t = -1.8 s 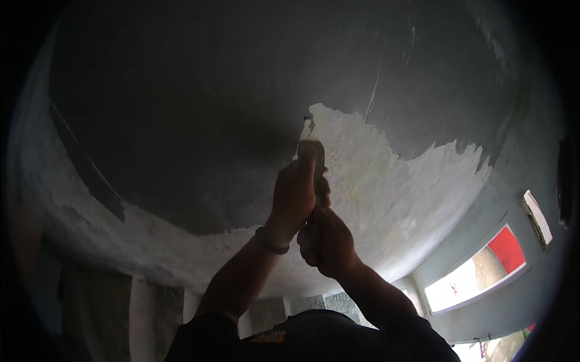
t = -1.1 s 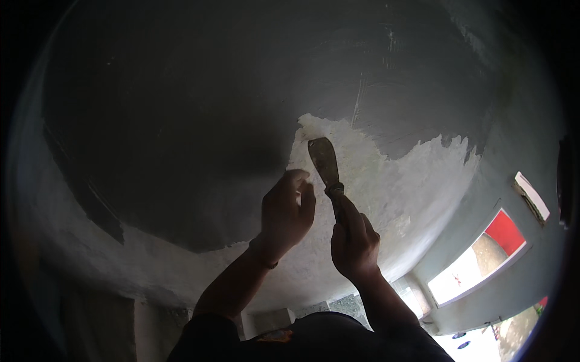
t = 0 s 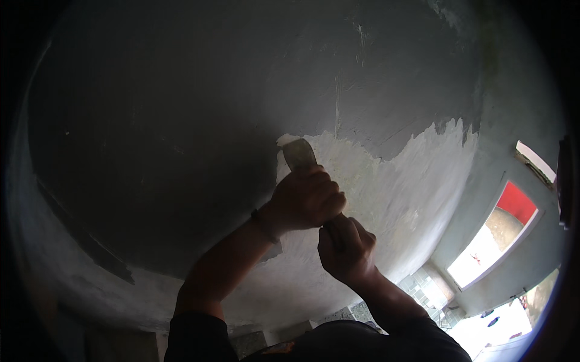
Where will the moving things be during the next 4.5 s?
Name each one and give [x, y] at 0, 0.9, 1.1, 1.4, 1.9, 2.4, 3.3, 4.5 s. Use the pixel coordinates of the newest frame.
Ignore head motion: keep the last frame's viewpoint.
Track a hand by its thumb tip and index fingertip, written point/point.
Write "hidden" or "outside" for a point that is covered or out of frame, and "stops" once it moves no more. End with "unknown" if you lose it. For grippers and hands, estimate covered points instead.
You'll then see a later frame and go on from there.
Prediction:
metal paint scraper: [304, 162] [306, 166] [303, 135] [305, 140] [308, 145] [306, 117] [304, 107] [311, 100]
left hand: [340, 195]/[331, 204] [341, 196]/[337, 195] [340, 184]/[338, 183] [337, 185]/[335, 184] [341, 178]/[335, 182] [345, 167]/[341, 167] [346, 161]/[340, 162] [350, 135]/[343, 134]
right hand: [330, 229]/[330, 220] [328, 223]/[332, 217] [328, 210]/[331, 211] [331, 217]/[334, 219] [332, 205]/[335, 205] [333, 195]/[337, 192] [336, 188]/[340, 180] [340, 161]/[346, 149]

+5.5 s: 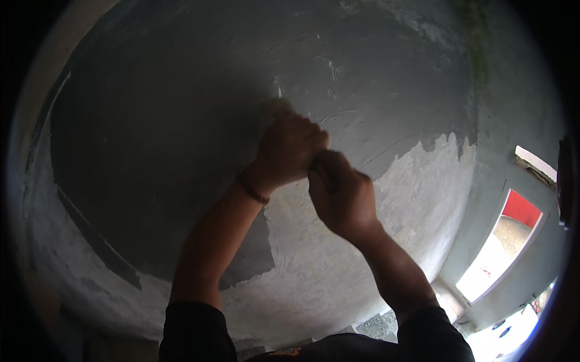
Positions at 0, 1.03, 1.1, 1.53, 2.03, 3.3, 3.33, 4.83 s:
metal paint scraper: [282, 110] [282, 97] [281, 109] [280, 108] [270, 63] [279, 95] [280, 98] [290, 179]
left hand: [323, 144]/[314, 143] [323, 132]/[316, 132] [327, 139]/[318, 138] [323, 133]/[313, 132] [315, 110]/[311, 106] [330, 133]/[317, 127] [326, 136]/[315, 132] [321, 206]/[316, 208]
right hand: [313, 163]/[316, 154] [316, 152]/[320, 143] [314, 156]/[315, 149] [307, 158]/[312, 147] [311, 130]/[313, 120] [317, 140]/[318, 129] [318, 151]/[320, 140] [312, 230]/[314, 223]

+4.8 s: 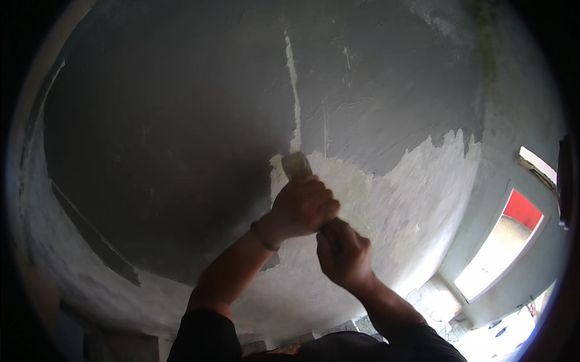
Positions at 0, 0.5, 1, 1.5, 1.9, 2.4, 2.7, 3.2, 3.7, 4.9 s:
metal paint scraper: [299, 171] [294, 141] [301, 167] [303, 184] [305, 181] [303, 160] [303, 171] [300, 135] [300, 119] [298, 128]
left hand: [331, 200]/[327, 202] [331, 184]/[327, 186] [332, 209]/[327, 212] [333, 212]/[328, 214] [338, 210]/[330, 212] [335, 200]/[330, 200] [337, 198]/[334, 200] [334, 183]/[329, 184] [335, 173]/[331, 171] [341, 161]/[334, 162]
right hand: [322, 226]/[325, 219] [321, 208]/[323, 204] [321, 234]/[325, 232] [323, 238]/[328, 230] [323, 232]/[326, 228] [324, 226]/[330, 218] [325, 222]/[328, 220] [325, 207]/[328, 202] [327, 197]/[330, 190] [325, 183]/[326, 173]

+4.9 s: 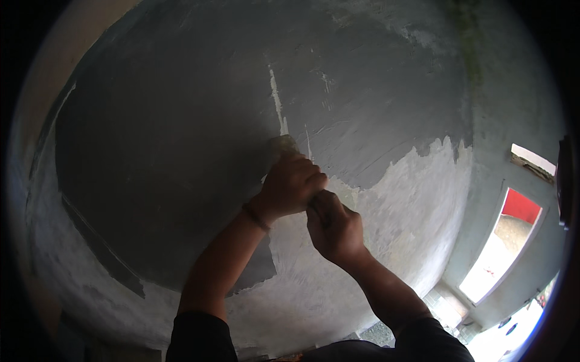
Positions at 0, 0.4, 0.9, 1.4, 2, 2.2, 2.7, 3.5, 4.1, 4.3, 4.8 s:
metal paint scraper: [285, 149] [285, 143] [283, 125] [284, 142] [283, 127] [282, 132] [295, 128] [302, 135] [336, 274] [387, 306] [322, 293]
left hand: [324, 177]/[317, 178] [325, 173]/[319, 170] [321, 169]/[313, 169] [323, 170]/[315, 167] [325, 164]/[319, 162] [321, 169]/[317, 168] [330, 171]/[325, 169] [339, 167]/[333, 163] [354, 294]/[356, 283] [341, 335]/[339, 321] [323, 316]/[330, 311]
right hand: [310, 197]/[310, 188] [310, 190]/[314, 179] [313, 192]/[315, 183] [312, 191]/[313, 182] [314, 186]/[316, 177] [313, 190]/[315, 185] [323, 191]/[325, 183] [326, 180]/[328, 174] [358, 300]/[359, 292] [389, 313]/[384, 304] [335, 317]/[334, 294]

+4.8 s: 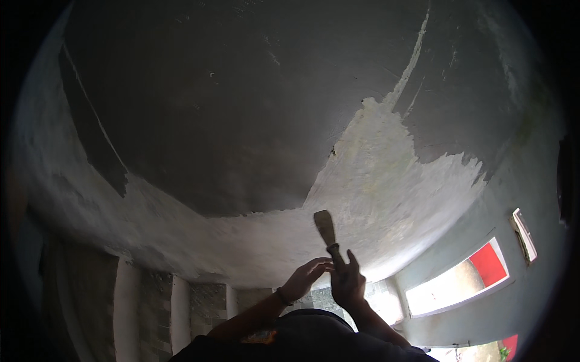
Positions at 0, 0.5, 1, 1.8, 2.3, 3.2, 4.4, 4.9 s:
metal paint scraper: [331, 243] [316, 250] [331, 215] [328, 194] [326, 197] [323, 188] [323, 184] [327, 169]
left hand: [322, 268]/[327, 263] [305, 267]/[314, 273] [320, 242]/[329, 256] [331, 244]/[329, 235] [330, 253]/[327, 236] [330, 252]/[327, 237] [327, 242]/[324, 229] [328, 239]/[327, 231]
right hand: [333, 272]/[344, 249] [325, 255]/[323, 248] [334, 214]/[325, 217] [322, 207]/[318, 206] [321, 198]/[317, 203] [316, 199]/[309, 198] [315, 190]/[309, 189] [322, 177]/[313, 184]

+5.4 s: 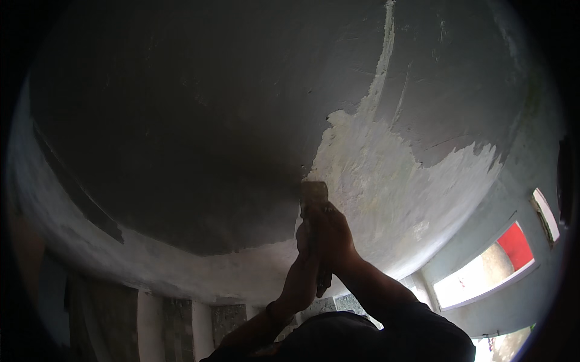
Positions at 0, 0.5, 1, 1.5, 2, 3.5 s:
metal paint scraper: [314, 199] [313, 191] [313, 200] [315, 188] [316, 187] [320, 173]
left hand: [320, 260]/[324, 261] [324, 265]/[325, 253] [327, 272]/[322, 261] [322, 263]/[322, 260] [325, 264]/[323, 251] [322, 233]/[331, 258]
right hand: [310, 204]/[306, 212] [299, 218]/[295, 209] [303, 210]/[298, 214] [308, 198]/[302, 206] [308, 193]/[299, 199] [312, 180]/[305, 191]

